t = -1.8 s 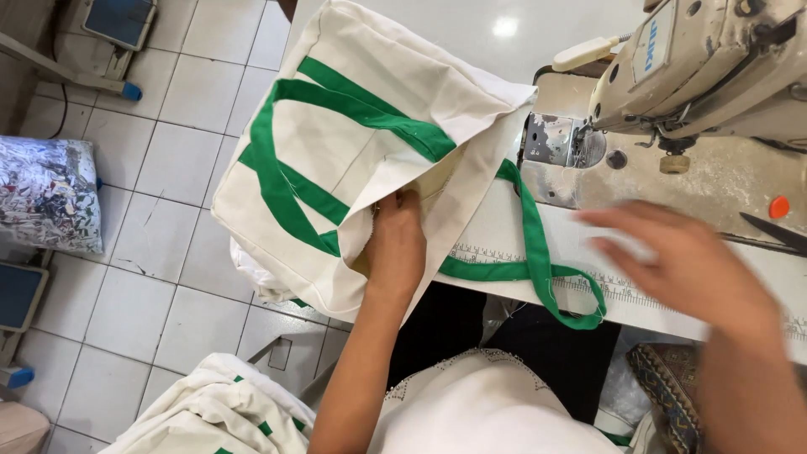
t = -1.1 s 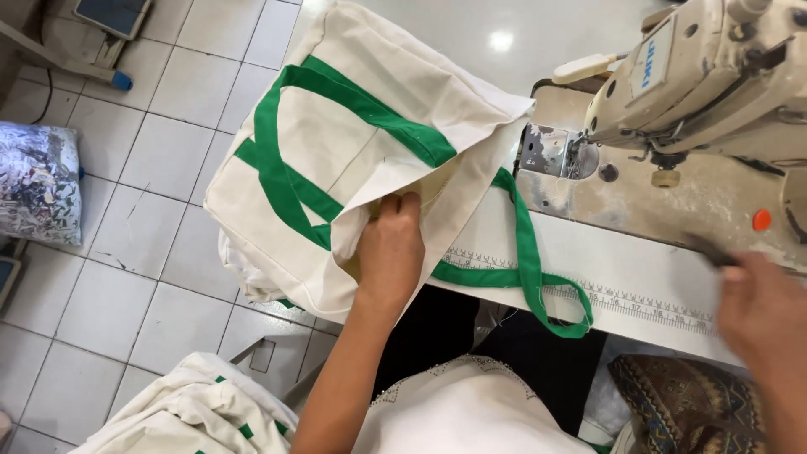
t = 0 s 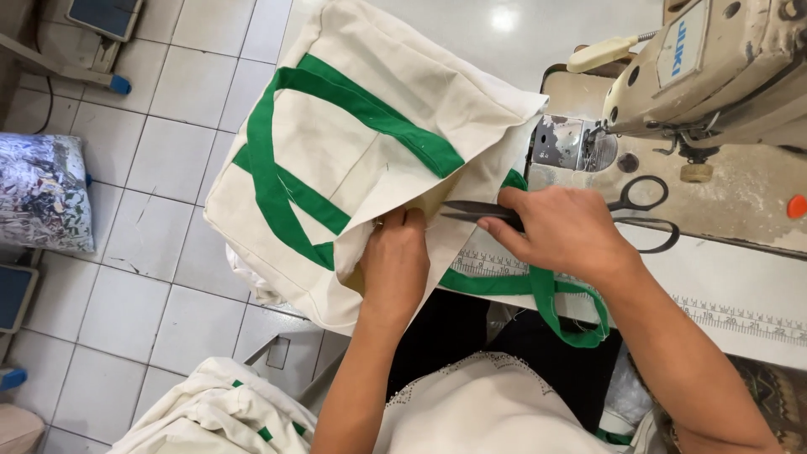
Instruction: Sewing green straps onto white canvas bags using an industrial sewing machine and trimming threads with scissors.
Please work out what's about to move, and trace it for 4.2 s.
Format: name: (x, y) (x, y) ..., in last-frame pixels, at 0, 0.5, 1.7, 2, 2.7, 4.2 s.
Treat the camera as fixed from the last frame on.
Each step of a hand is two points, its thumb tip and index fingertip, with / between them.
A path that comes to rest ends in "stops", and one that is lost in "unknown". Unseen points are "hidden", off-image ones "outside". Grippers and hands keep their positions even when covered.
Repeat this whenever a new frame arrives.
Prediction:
white canvas bag with green straps: (366, 164) (366, 158) (366, 185) (366, 185) (372, 187) (363, 176)
large black scissors: (567, 221) (556, 220) (677, 239) outside hidden outside
left hand: (409, 234)/(414, 229) (418, 229)/(419, 226) (515, 327)/(521, 332) (529, 342)/(543, 329) (522, 323)/(512, 314) (502, 223)/(508, 180)
right hand: (486, 222)/(509, 217) (460, 240)/(481, 229) (560, 225)/(585, 228) (801, 267)/outside (580, 246)/(576, 224) (673, 221)/(673, 206)

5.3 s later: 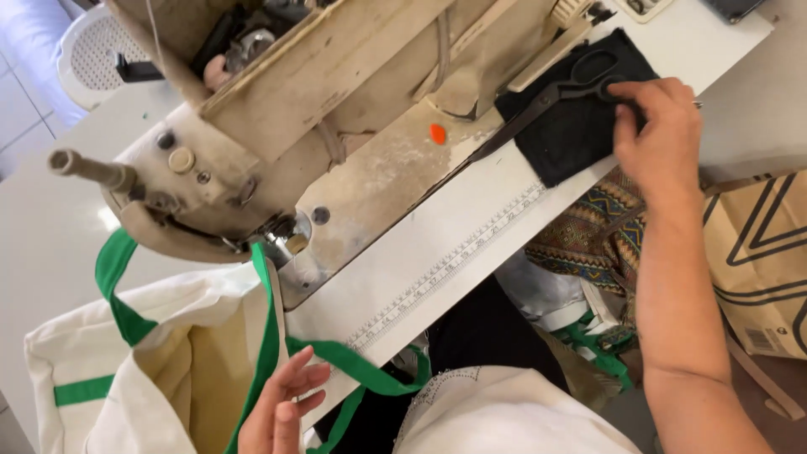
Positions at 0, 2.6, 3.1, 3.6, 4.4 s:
white canvas bag with green straps: (158, 366) hidden (101, 423) outside outside
large black scissors: (552, 98) (549, 101) hidden hidden (421, 178)
right hand: (623, 109)/(608, 89) (538, 87)/(570, 77) unknown

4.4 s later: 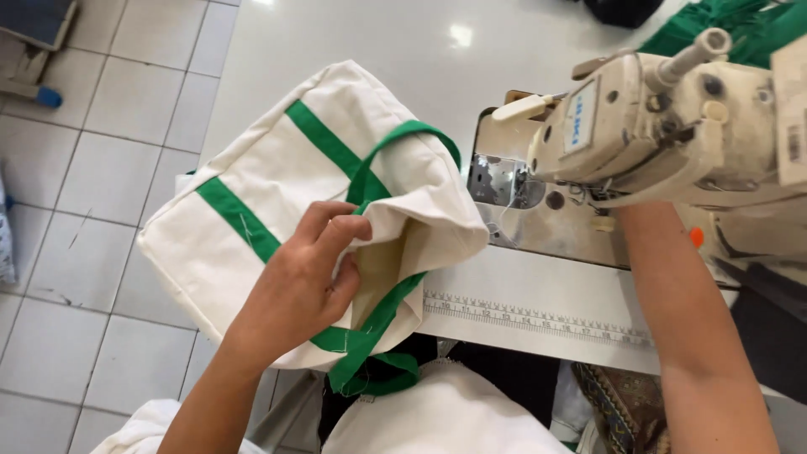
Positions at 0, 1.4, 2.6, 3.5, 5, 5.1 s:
white canvas bag with green straps: (315, 221) (326, 239) (362, 240) (374, 228) (374, 215) (367, 214)
left hand: (351, 261)/(374, 234) (357, 275)/(376, 265) (407, 367)/(402, 325) (440, 357)/(417, 331) (489, 310)/(508, 267) (482, 315)/(504, 266)
right hand: (583, 149)/(597, 130) (459, 319)/(459, 310) (492, 304)/(494, 269) (597, 297)/(610, 287) (523, 288)/(504, 272) (516, 285)/(499, 272)

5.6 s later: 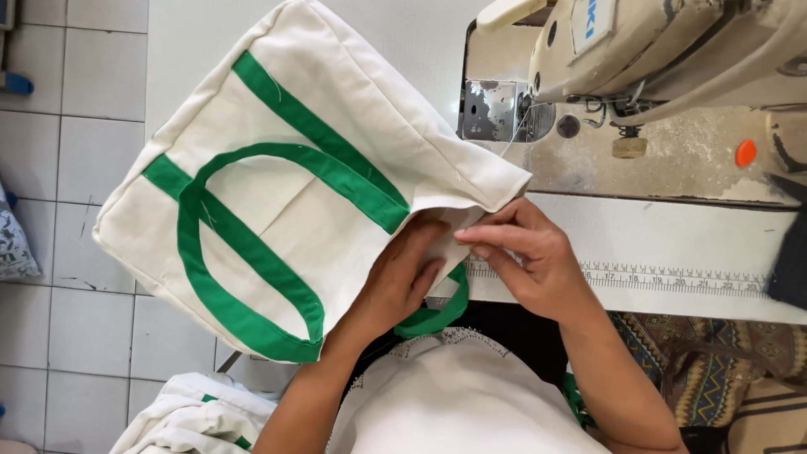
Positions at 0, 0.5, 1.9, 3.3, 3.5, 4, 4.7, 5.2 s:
white canvas bag with green straps: (303, 183) (296, 193) (306, 190) (288, 199) (292, 193) (293, 191) (305, 195) (307, 205)
small orange disc: (745, 153) (745, 153) (745, 153) hidden hidden (474, 218) hidden hidden
left hand: (440, 260)/(449, 221) (446, 267)/(447, 244) (444, 270)/(457, 251) (440, 277)/(458, 247) (441, 276)/(461, 246) (441, 277)/(461, 250) (442, 317)/(460, 298) (417, 240)/(424, 223)
right hand: (478, 245)/(464, 232) (466, 239)/(460, 249) (489, 245)/(468, 254) (470, 223)/(466, 217) (469, 221)/(466, 219) (479, 223)/(481, 227) (463, 249)/(477, 236) (458, 264)/(466, 240)

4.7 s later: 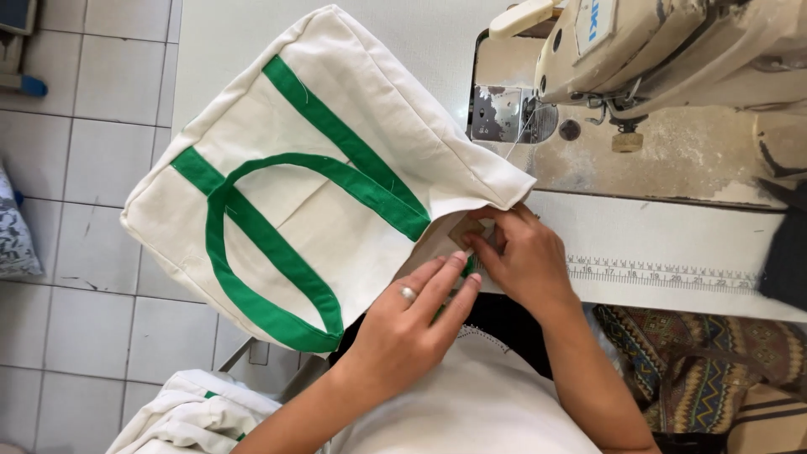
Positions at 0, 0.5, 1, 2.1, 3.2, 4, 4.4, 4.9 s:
white canvas bag with green straps: (322, 183) (325, 189) (326, 194) (314, 199) (311, 195) (314, 184) (315, 176) (305, 193)
small tan label: (464, 232) hidden hidden (430, 200) (445, 191) (454, 200) (457, 183) (453, 186)
left hand: (454, 290)/(471, 273) (428, 225)/(435, 209) (439, 204)/(437, 219) (409, 231)/(407, 188) (452, 277)/(427, 221) (413, 212)/(382, 196) (420, 218)/(421, 212) (420, 247)/(430, 219)
right hand: (470, 238)/(483, 226) (466, 250)/(473, 229) (454, 274)/(462, 267) (435, 189)/(444, 186) (435, 174)/(441, 179) (454, 186)/(456, 188) (452, 168)/(454, 171) (454, 174)/(458, 176)

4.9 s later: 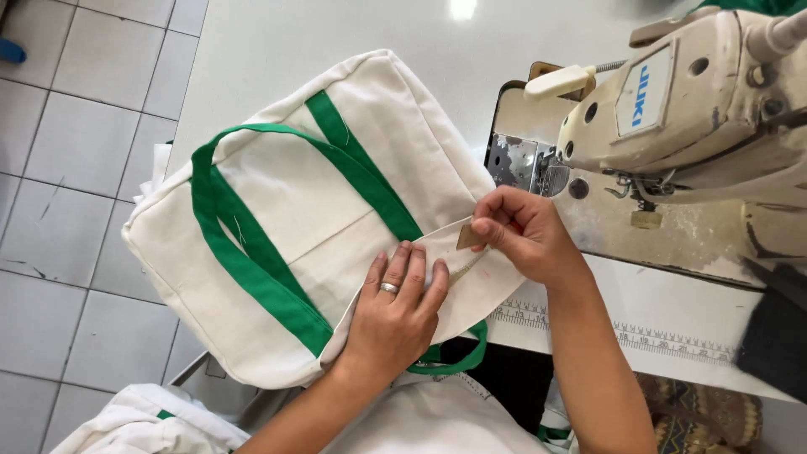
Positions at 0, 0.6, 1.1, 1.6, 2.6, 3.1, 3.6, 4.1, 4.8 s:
white canvas bag with green straps: (318, 224) (314, 220) (315, 215) (316, 216) (323, 212) (325, 217) (327, 213) (353, 205) (381, 203)
small tan label: (470, 236) (444, 250) (442, 249) (444, 246) (443, 243) (445, 245) (447, 244) (452, 239) (453, 236)
left hand: (429, 293)/(442, 265) (428, 298)/(440, 268) (430, 293)/(440, 258) (426, 292)/(440, 266) (432, 295)/(446, 259) (429, 291)/(443, 259) (445, 295)/(452, 253) (448, 291)/(458, 251) (450, 287)/(460, 252)
right hand: (473, 225)/(475, 226) (439, 242)/(446, 237) (435, 242)/(443, 232) (437, 248)/(443, 229) (452, 246)/(453, 228) (510, 250)/(493, 236) (479, 254)/(475, 237) (475, 242)/(471, 232) (467, 236)/(473, 245)

